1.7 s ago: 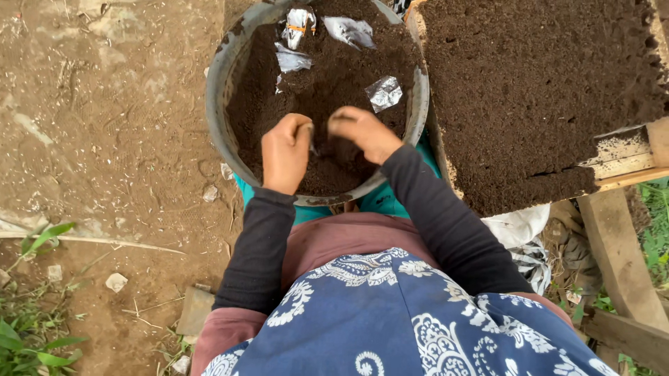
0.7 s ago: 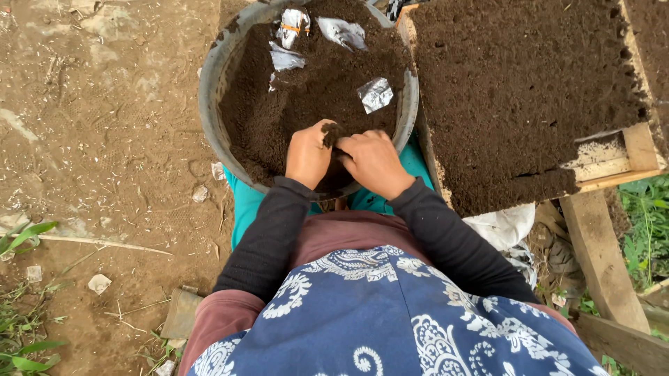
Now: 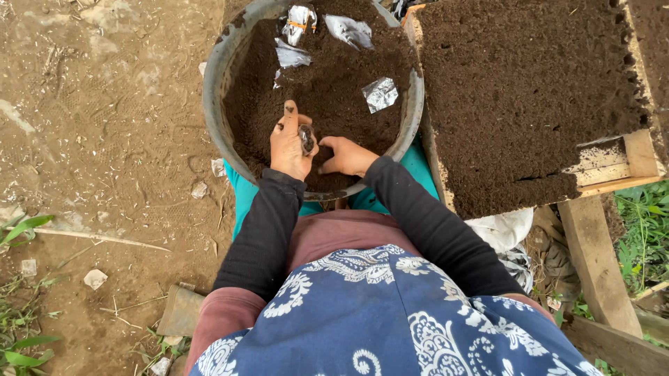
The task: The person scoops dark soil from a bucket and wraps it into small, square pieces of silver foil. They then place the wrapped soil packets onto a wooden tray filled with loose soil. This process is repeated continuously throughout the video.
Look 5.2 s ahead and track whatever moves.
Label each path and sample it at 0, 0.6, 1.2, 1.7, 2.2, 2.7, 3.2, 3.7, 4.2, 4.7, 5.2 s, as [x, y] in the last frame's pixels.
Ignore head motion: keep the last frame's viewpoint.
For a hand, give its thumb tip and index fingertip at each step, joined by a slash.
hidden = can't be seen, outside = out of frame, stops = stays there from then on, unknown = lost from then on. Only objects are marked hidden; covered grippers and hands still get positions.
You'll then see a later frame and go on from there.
small silvery plastic bag: [306, 139] [315, 137] [403, 114] [614, 177] [568, 189] hidden hidden hidden hidden hidden hidden
small silvery plastic bag: [380, 94] [380, 94] [380, 94] [380, 94] [380, 94] [380, 94] [355, 130] [351, 133] [342, 140] [315, 115] [336, 117]
left hand: [289, 105]/[310, 123] [273, 123]/[310, 116] [308, 94]/[333, 113] [329, 126]/[322, 132] [315, 129]/[313, 138] [309, 128]/[311, 134] [294, 127]/[302, 134] [338, 136]/[342, 144] [329, 143]/[333, 135] [301, 119]/[305, 99] [327, 122]/[328, 122]
right hand: [314, 167]/[313, 145] [319, 93]/[325, 80] [405, 116]/[416, 111] [616, 178]/[627, 178] [570, 207]/[580, 181] [450, 99]/[451, 101] [358, 127]/[356, 127] [363, 118]/[359, 110] [353, 134]/[348, 132] [319, 119]/[326, 101] [350, 67]/[350, 61]

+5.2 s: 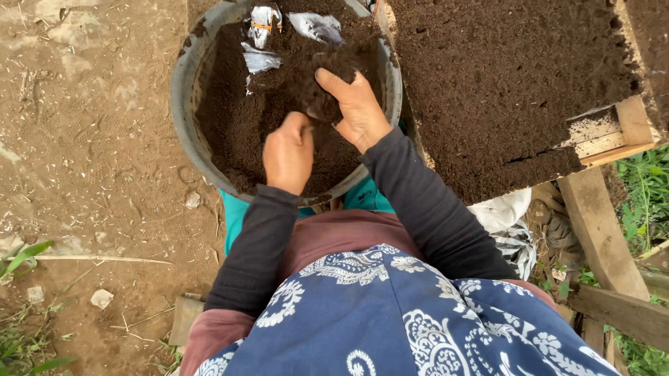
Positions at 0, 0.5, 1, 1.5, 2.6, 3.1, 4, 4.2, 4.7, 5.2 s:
small silvery plastic bag: [311, 125] [313, 131] [315, 142] [293, 144] [285, 137] [292, 136] [607, 115] [583, 123] hidden hidden
left hand: [304, 129]/[306, 130] [311, 136]/[307, 123] [288, 116]/[300, 116] [274, 114]/[291, 132] [258, 113]/[279, 128] [256, 121]/[281, 119] [284, 109]/[287, 123] [298, 113]/[295, 124] [285, 121]/[290, 125] [279, 132]/[282, 141]
right hand: [318, 73]/[318, 66] [325, 105]/[319, 82] [327, 149]/[318, 142] [310, 164]/[305, 144] [319, 117]/[305, 111] [300, 107]/[302, 87] [616, 110]/[628, 119] [590, 122]/[598, 123] [590, 101]/[589, 97] [334, 28]/[346, 17]

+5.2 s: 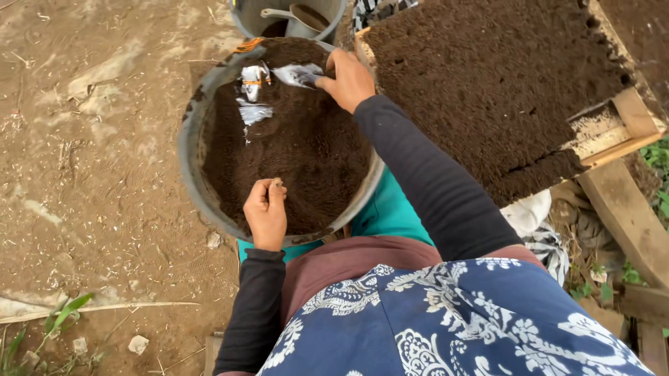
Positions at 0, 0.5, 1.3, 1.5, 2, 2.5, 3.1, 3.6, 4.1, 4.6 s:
small silvery plastic bag: hidden [336, 111] [321, 172] [321, 180] [270, 174] [309, 171] [315, 168] [299, 186] [284, 184] [298, 177]
left hand: [276, 182]/[280, 189] [297, 166]/[305, 162] [310, 166]/[319, 168] [317, 180]/[316, 168] [250, 173]/[250, 156] [304, 173]/[309, 166] [310, 172]/[317, 161] [279, 158]/[301, 169] [253, 165]/[280, 173] [264, 168]/[287, 169]
right hand: [317, 79]/[327, 68] [350, 108]/[348, 112] [319, 182]/[316, 162] [323, 177]/[319, 174] [269, 185]/[276, 182] [309, 111]/[336, 103] [331, 164]/[316, 166] [307, 196]/[297, 178] [309, 188]/[305, 172] [287, 145]/[283, 123]

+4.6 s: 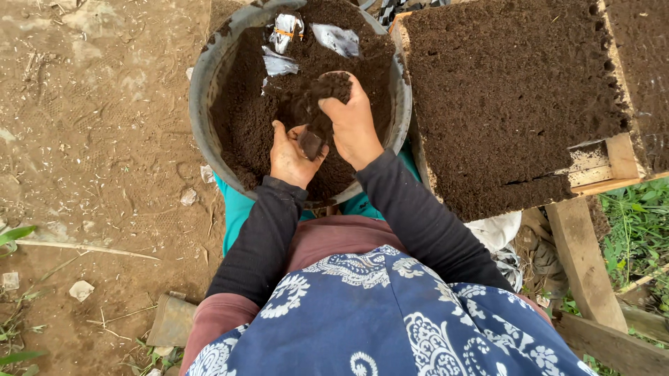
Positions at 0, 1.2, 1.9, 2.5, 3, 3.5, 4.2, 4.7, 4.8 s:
small silvery plastic bag: [310, 142] [310, 133] [602, 140] hidden hidden hidden hidden hidden hidden
small silvery plastic bag: hidden hidden hidden hidden hidden [367, 33] [336, 137] [332, 150] [325, 137]
left hand: [280, 123]/[300, 132] [273, 116]/[298, 120] [312, 110]/[320, 117] [309, 120]/[314, 123] [298, 124]/[303, 128] [284, 132]/[293, 138] [337, 140]/[338, 149] [330, 142]/[336, 135] [320, 133]/[325, 126]
right hand: [320, 100]/[322, 76] [308, 100]/[315, 81] [594, 136]/[610, 134] [583, 187]/[582, 178] [441, 64]/[444, 72] [379, 33]/[374, 39] [351, 139]/[351, 131] [343, 149]/[336, 146] [338, 129]/[334, 122]

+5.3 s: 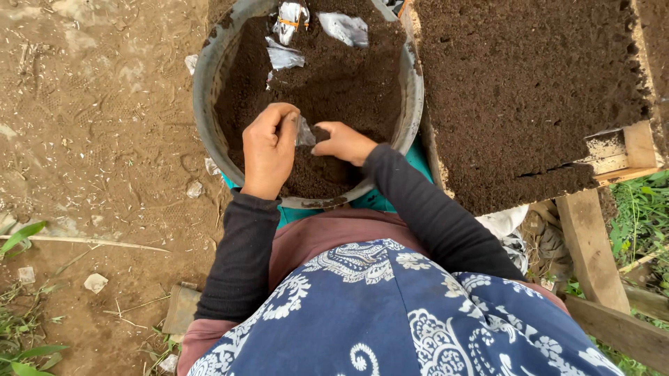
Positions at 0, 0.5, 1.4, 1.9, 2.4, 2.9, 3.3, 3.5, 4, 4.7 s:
small silvery plastic bag: [302, 132] [338, 137] [326, 148] [309, 145] [316, 140] [300, 135] [314, 137] [328, 131] [486, 102] [608, 136]
left hand: [284, 111]/[295, 106] [327, 148]/[323, 149] [309, 112]/[329, 125] [291, 111]/[311, 130] [277, 124]/[305, 128] [282, 111]/[299, 130] [282, 108]/[308, 122] [285, 106]/[314, 116] [348, 94]/[357, 112] [352, 113]/[347, 120]
right hand: [311, 148]/[305, 135] [345, 88]/[380, 102] [343, 152]/[332, 138] [327, 160]/[320, 142] [329, 97]/[333, 82] [329, 118]/[325, 105] [332, 110]/[336, 91] [333, 107]/[339, 79] [483, 106]/[492, 97] [598, 128]/[599, 140]

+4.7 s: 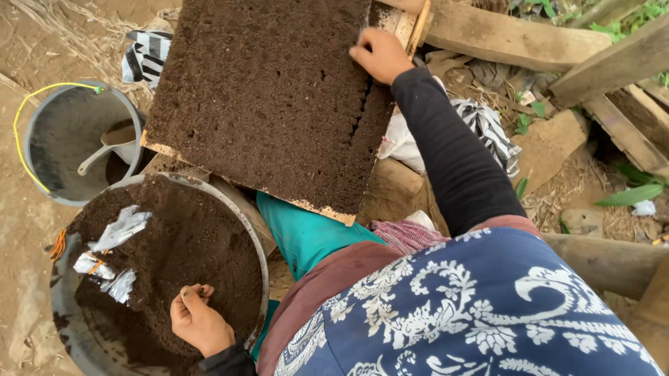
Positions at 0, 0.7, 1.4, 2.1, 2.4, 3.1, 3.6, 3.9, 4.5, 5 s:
small silvery plastic bag: hidden hidden [179, 254] [199, 290] [192, 303] [186, 299] [207, 282] [208, 276] [193, 294] [173, 330]
left hand: [187, 290]/[197, 287] [187, 314]/[195, 312] [181, 294]/[180, 272] [198, 289]/[202, 283] [179, 306]/[173, 298] [185, 310]/[176, 293] [212, 286]/[201, 304] [205, 280]/[211, 268] [172, 299]/[175, 287] [147, 320]/[165, 315]
right hand: [353, 47]/[365, 53] [136, 214]/[141, 208] [180, 241]/[181, 245] [207, 280]/[198, 280] [191, 265]/[189, 263] [150, 271]/[154, 263] [148, 283]/[140, 277] [174, 276]/[154, 268] [201, 308]/[190, 307] [226, 327]/[213, 303]

